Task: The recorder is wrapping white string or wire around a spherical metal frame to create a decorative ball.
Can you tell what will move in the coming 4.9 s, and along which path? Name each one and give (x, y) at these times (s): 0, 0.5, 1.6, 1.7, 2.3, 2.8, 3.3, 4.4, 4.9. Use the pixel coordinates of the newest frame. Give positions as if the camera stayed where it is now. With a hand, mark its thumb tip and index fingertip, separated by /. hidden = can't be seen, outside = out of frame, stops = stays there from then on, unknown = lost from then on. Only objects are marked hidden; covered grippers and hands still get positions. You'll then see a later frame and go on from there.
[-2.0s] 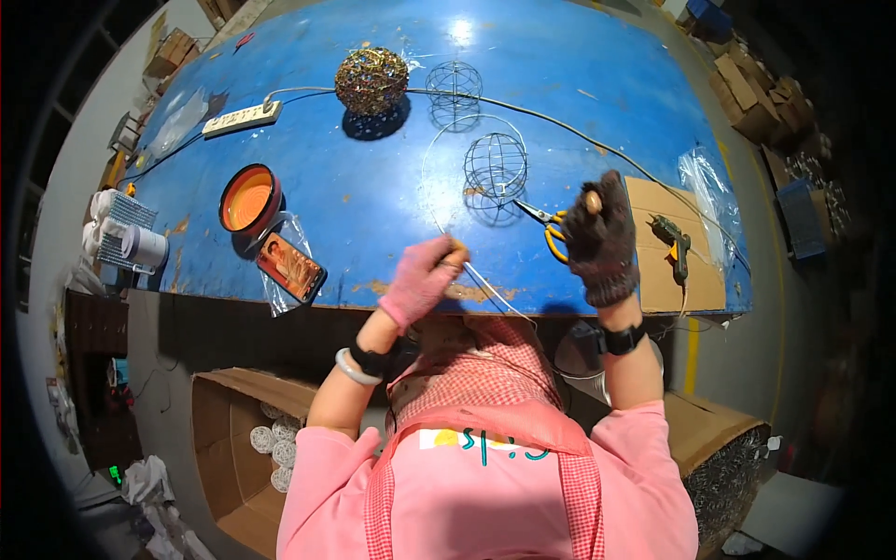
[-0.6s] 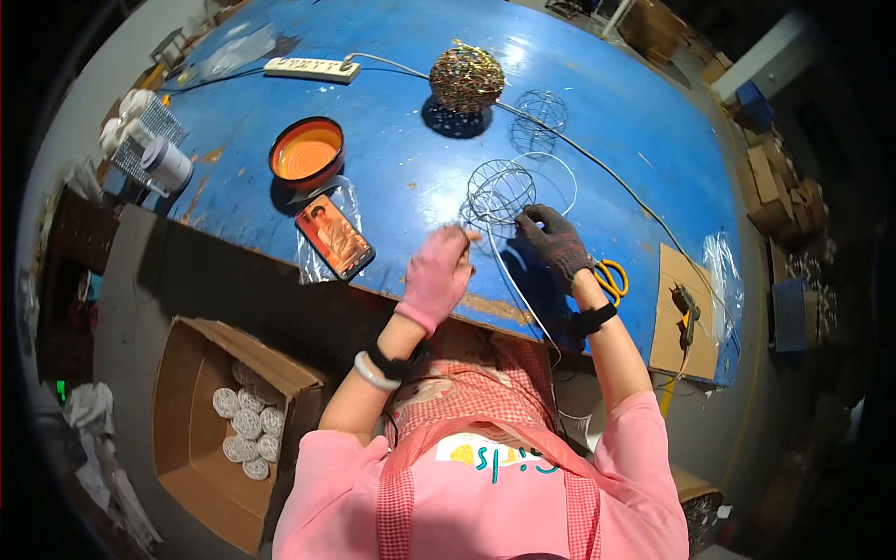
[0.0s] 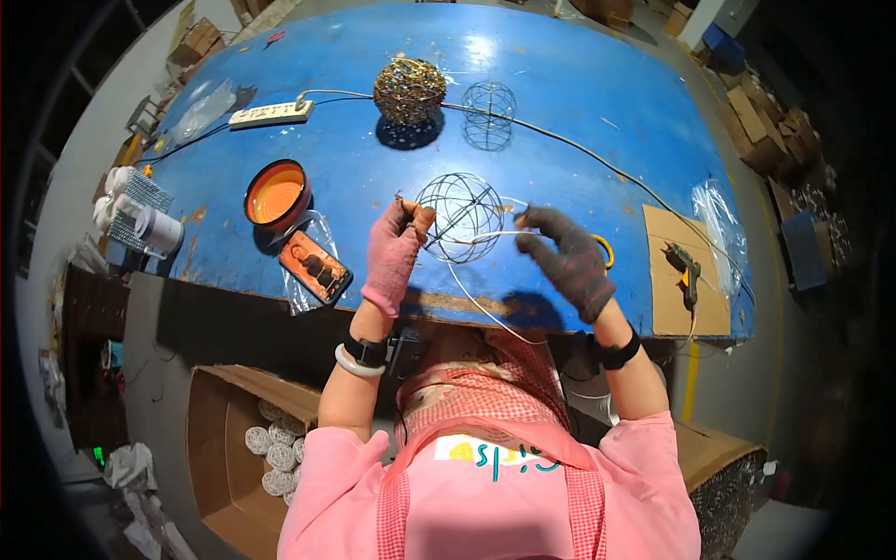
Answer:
spherical wire frame: (459, 217) (499, 253) (509, 279) (510, 275) (518, 266) (507, 281) (510, 285) (524, 260) (517, 277)
white string: (476, 238) (501, 277) (505, 326) (509, 320) (518, 273) (507, 294) (511, 298) (516, 270) (510, 290)
left hand: (429, 209)/(428, 218) (426, 215)/(435, 244) (457, 232)/(467, 242) (464, 232)/(473, 237) (511, 276)/(502, 243) (497, 272)/(482, 280) (497, 304)/(487, 300) (505, 285)/(488, 282) (489, 315)/(478, 306)
right hand: (522, 231)/(524, 223) (573, 263)/(567, 261) (524, 256)/(522, 244) (530, 254)/(527, 245) (538, 244)/(533, 241) (529, 267)/(527, 258) (528, 257)/(526, 249) (544, 262)/(539, 257) (549, 268)/(548, 256)

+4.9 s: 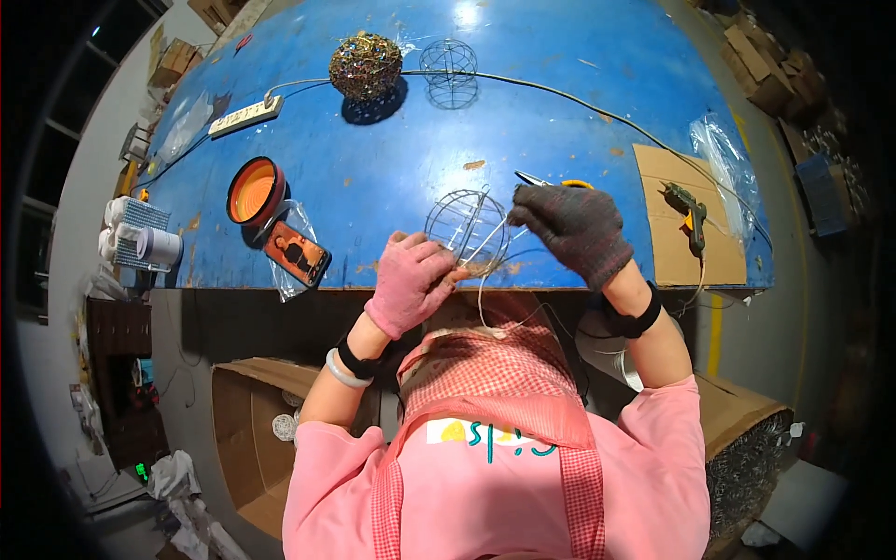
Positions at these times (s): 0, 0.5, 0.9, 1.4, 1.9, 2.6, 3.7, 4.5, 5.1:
spherical wire frame: (466, 232) (475, 271) (474, 234) (464, 250) (459, 258) (449, 262) (462, 243) (469, 227) (481, 239)
white string: (480, 248) (487, 281) (486, 252) (476, 246) (467, 259) (463, 263) (478, 239) (465, 227) (483, 237)
left hand: (462, 276)/(449, 268) (455, 329)/(442, 310) (427, 258)/(423, 219) (480, 272)/(485, 223) (467, 286)/(472, 235) (459, 294)/(460, 242) (479, 269)/(468, 235) (490, 265)/(465, 192) (495, 265)/(490, 202)
right hand: (519, 219)/(518, 207) (499, 237)/(493, 231) (528, 241)/(509, 227) (509, 221)/(509, 209) (487, 235)/(486, 234) (485, 261)/(478, 252) (508, 193)/(507, 187) (484, 231)/(484, 213) (500, 208)/(497, 198)

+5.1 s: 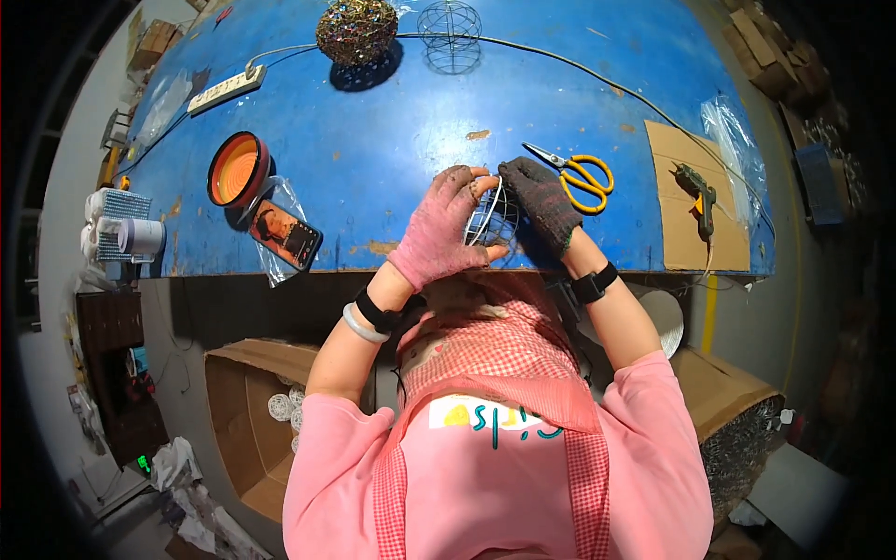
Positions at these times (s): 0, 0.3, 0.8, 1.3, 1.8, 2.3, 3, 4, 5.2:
spherical wire frame: (483, 218) (474, 217) (475, 225) (480, 209) (484, 217) (482, 222) (481, 213) (489, 215) (503, 218)
white string: (486, 216) (472, 220) (477, 218) (487, 214) (495, 218) (497, 221) (493, 214) (487, 213) (504, 220)
left hand: (499, 248)/(496, 180) (488, 260)/(471, 179) (486, 260)/(477, 190) (480, 263)/(480, 211) (499, 252)/(490, 182) (492, 260)/(484, 197) (498, 238)/(477, 166) (506, 252)/(483, 165) (509, 264)/(500, 185)
right hand: (503, 184)/(499, 173) (494, 183)/(495, 176) (498, 159)/(500, 159) (498, 178)/(492, 174) (518, 165)/(518, 156) (522, 148)/(517, 152) (504, 186)/(500, 180) (503, 182)/(499, 174) (515, 173)/(513, 170)

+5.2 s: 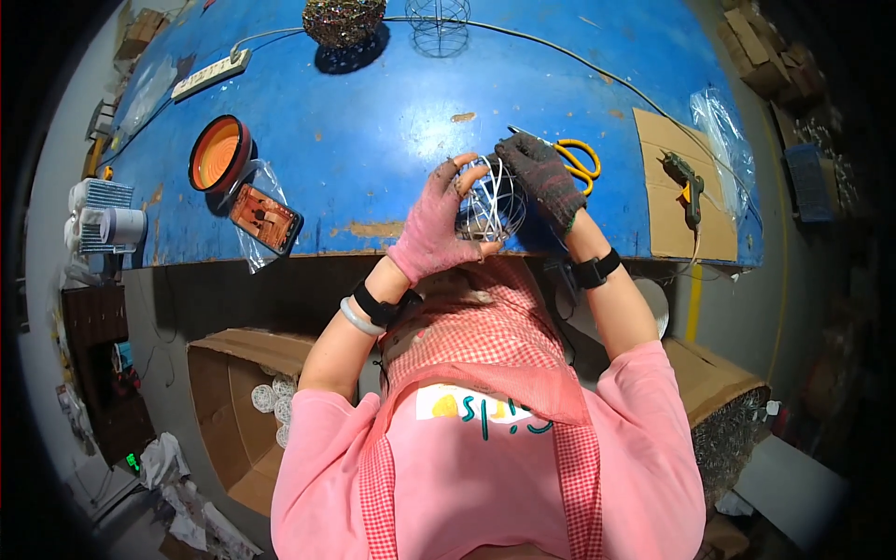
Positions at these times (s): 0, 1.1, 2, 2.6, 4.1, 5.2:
spherical wire frame: (487, 200) (477, 203) (464, 196) (450, 205) (460, 204) (468, 270)
white string: (489, 203) (479, 204) (470, 203) (461, 203) (478, 202) (465, 269)
left hand: (493, 247)/(485, 166) (483, 249)/(480, 176) (476, 249)/(461, 174) (464, 227)/(456, 173) (483, 239)/(461, 189) (485, 304)/(475, 216)
right hand: (501, 156)/(498, 153) (496, 163)/(489, 160) (482, 162)/(481, 162) (472, 160)/(474, 157) (470, 188)/(468, 171) (491, 249)/(490, 239)

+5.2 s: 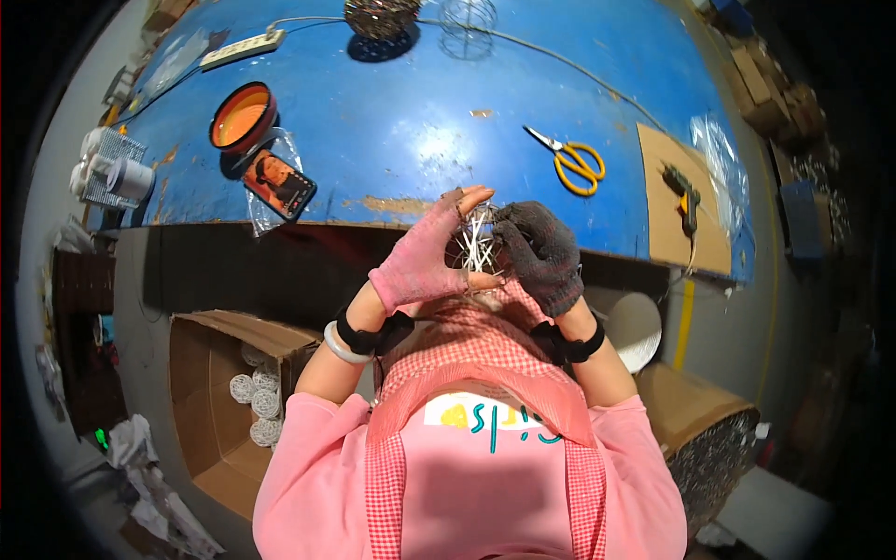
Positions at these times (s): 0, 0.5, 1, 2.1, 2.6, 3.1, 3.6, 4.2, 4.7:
spherical wire frame: (479, 246) (502, 319) (468, 331) (439, 255) (475, 304) (467, 315) (498, 176) (485, 175) (481, 177)
white string: (476, 245) (502, 313) (471, 327) (441, 248) (476, 301) (469, 312) (498, 183) (482, 176) (489, 183)
left hand: (493, 281)/(491, 192) (497, 345)/(514, 283) (469, 349)/(467, 269) (440, 285)/(441, 210) (469, 348)/(478, 289) (464, 358)/(473, 299) (468, 219)/(505, 154) (497, 192)/(492, 145) (486, 207)/(485, 159)
right hand: (503, 228)/(502, 218) (541, 276)/(537, 272) (492, 292)/(489, 286) (507, 188)/(500, 194) (487, 245)/(479, 244) (477, 276)/(467, 261) (528, 153)/(526, 143) (516, 170)/(514, 159) (515, 138)/(510, 138)

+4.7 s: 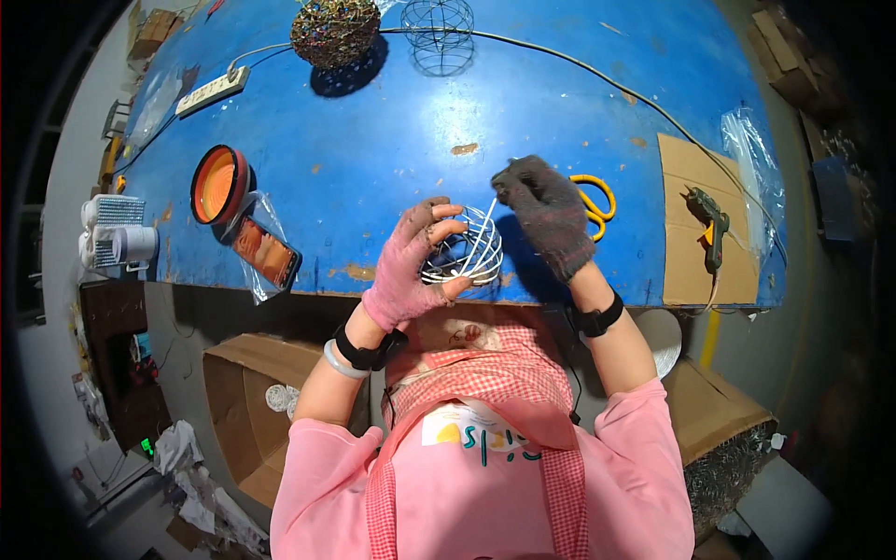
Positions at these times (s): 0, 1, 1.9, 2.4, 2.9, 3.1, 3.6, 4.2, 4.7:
white string: (473, 248) (483, 238) (469, 239) (468, 252) (468, 240) (484, 238) (468, 249) (465, 231) (459, 248)
left hand: (470, 279)/(464, 228) (475, 272)/(475, 209) (476, 261)/(469, 200) (476, 281)/(470, 223) (494, 268)/(479, 196) (500, 274)/(488, 201) (483, 294)/(464, 214) (466, 275)/(442, 195) (465, 273)/(453, 226)
right hand: (504, 183)/(500, 182) (507, 188)/(509, 174) (487, 203)/(488, 192) (477, 206)/(482, 202) (479, 198)/(480, 181) (500, 176)/(499, 173) (479, 200)/(493, 194) (486, 196)/(490, 189) (500, 189)/(502, 195)

